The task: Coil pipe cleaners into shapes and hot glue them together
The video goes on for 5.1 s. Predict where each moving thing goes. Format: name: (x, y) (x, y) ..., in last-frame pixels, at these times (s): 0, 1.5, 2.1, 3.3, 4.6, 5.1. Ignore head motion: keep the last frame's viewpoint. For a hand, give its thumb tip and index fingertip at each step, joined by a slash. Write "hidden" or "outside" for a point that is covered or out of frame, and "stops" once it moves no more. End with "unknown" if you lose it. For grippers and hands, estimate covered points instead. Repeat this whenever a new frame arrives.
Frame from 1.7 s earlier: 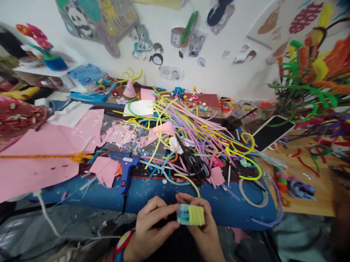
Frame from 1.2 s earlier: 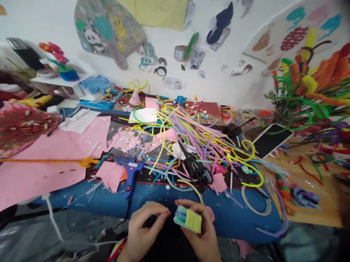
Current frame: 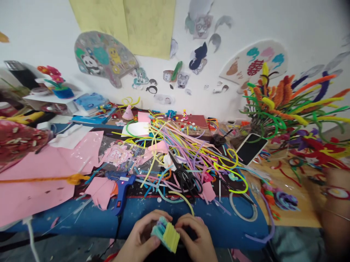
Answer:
teal and yellow pipe cleaner wedge: (166, 234) (152, 229) (167, 218) (157, 206) (192, 201) (209, 192)
pale yellow pipe cleaner: (183, 198) (177, 196) (218, 200) (219, 184) (194, 236) (189, 220)
left hand: (159, 235)/(168, 223) (149, 222)/(157, 214) (166, 212)/(167, 200) (155, 202)/(161, 184) (160, 201)/(162, 213) (183, 224)/(185, 215)
right hand: (176, 225)/(175, 232) (182, 196)/(178, 198) (220, 189)/(219, 193) (225, 170)/(224, 170) (194, 205)/(192, 211) (210, 197)/(204, 212)

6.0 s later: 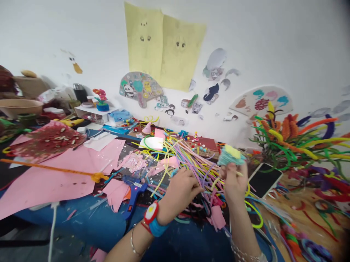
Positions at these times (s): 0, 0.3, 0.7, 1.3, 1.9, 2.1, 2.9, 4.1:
teal and yellow pipe cleaner wedge: (231, 156) (216, 161) (194, 178) (185, 182) (185, 204) (186, 206) (183, 201) (182, 203)
pale yellow pipe cleaner: (238, 174) (229, 174) (212, 182) (206, 185) (196, 191) (190, 199) (199, 194) (197, 196)
left hand: (205, 187)/(199, 192) (195, 168)/(197, 176) (181, 170)/(179, 181) (184, 189)/(183, 167) (179, 210)/(190, 203) (181, 211)/(189, 203) (181, 206)/(187, 199) (187, 210)/(187, 201)
right hand: (230, 162)/(231, 164) (218, 163)/(216, 165) (197, 178)/(196, 179) (189, 189)/(188, 182) (193, 189)/(184, 180) (191, 191)/(182, 194) (188, 201)/(190, 202) (190, 199)/(188, 202)

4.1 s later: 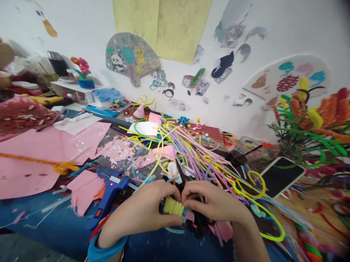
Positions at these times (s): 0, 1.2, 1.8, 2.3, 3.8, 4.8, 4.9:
teal and yellow pipe cleaner wedge: (174, 209) (162, 237) stops
pale yellow pipe cleaner: (196, 198) (177, 193) (174, 178) (179, 188) (177, 180) (175, 205) (175, 206)
left hand: (180, 220)/(181, 205) (181, 198)/(176, 205) (175, 167)/(173, 176) (182, 170)/(180, 171) (180, 173)/(180, 179) (179, 202)/(173, 209) (181, 201)/(174, 210)
right hand: (185, 202)/(182, 206) (180, 195)/(180, 197) (178, 181)/(175, 183) (180, 182)/(177, 188) (180, 183)/(178, 183) (177, 205)/(172, 199) (179, 203)/(174, 202)

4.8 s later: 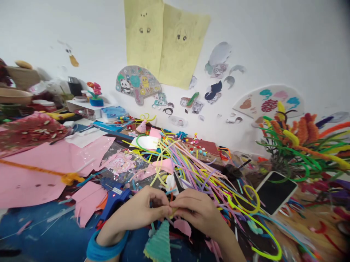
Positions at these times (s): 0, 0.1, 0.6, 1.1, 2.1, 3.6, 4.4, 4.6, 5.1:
pale yellow pipe cleaner: (172, 214) (172, 215) (174, 203) (171, 210) (173, 190) (173, 197) (174, 190) (174, 191) (173, 195)
left hand: (176, 211)/(170, 218) (177, 210)/(171, 220) (172, 200)/(175, 199) (176, 203)/(172, 209) (173, 190)/(172, 195) (175, 191)/(171, 209) (173, 189)/(175, 188) (173, 189)/(176, 188) (174, 188)/(174, 194)
right hand: (174, 213)/(169, 208) (175, 211)/(171, 211) (172, 204)/(175, 215) (169, 210)/(173, 221) (173, 195)/(172, 200) (177, 196)/(174, 200) (175, 193)/(171, 203) (176, 193)/(174, 206) (176, 198)/(178, 212)

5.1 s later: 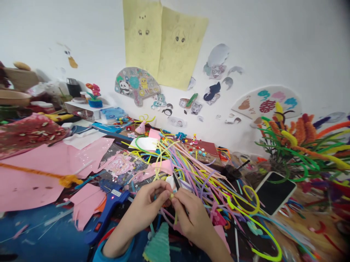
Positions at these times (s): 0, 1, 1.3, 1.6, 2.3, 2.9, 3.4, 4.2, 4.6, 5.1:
left hand: (173, 190)/(173, 196) (173, 190)/(173, 198) (174, 192)/(173, 200) (173, 193)/(173, 200) (170, 185)/(170, 195) (171, 187)/(170, 196) (169, 186)/(169, 179) (171, 189)/(171, 194) (170, 185)/(169, 190) (172, 185)/(173, 190)
right hand: (175, 199)/(177, 214) (173, 199)/(181, 214) (176, 198)/(183, 213) (177, 197)/(182, 214) (173, 200)/(172, 199) (175, 197)/(170, 200) (177, 196)/(173, 200) (177, 194)/(175, 196) (172, 198)/(165, 197) (176, 196)/(171, 202)

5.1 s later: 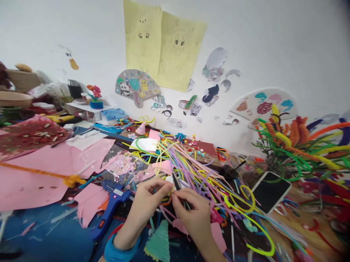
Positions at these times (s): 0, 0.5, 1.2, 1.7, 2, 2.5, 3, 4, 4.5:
teal and yellow pipe cleaner wedge: (159, 242) (159, 242) (162, 236) (163, 233) (163, 231) (164, 240) stops
pale yellow pipe cleaner: (170, 193) (186, 217) (175, 253) (170, 236) (171, 233) (177, 245) (173, 259) outside outside
left hand: (172, 185)/(172, 190) (163, 222)/(184, 203) (157, 241)/(174, 221) (157, 242)/(172, 236) (157, 244)/(170, 237) (160, 248)/(173, 239) outside/(180, 258) outside outside
right hand: (176, 195)/(171, 201) (188, 224)/(186, 227) (179, 259)/outside (174, 241)/(169, 247) (175, 240)/(170, 246) (184, 252)/(180, 256) outside outside outside

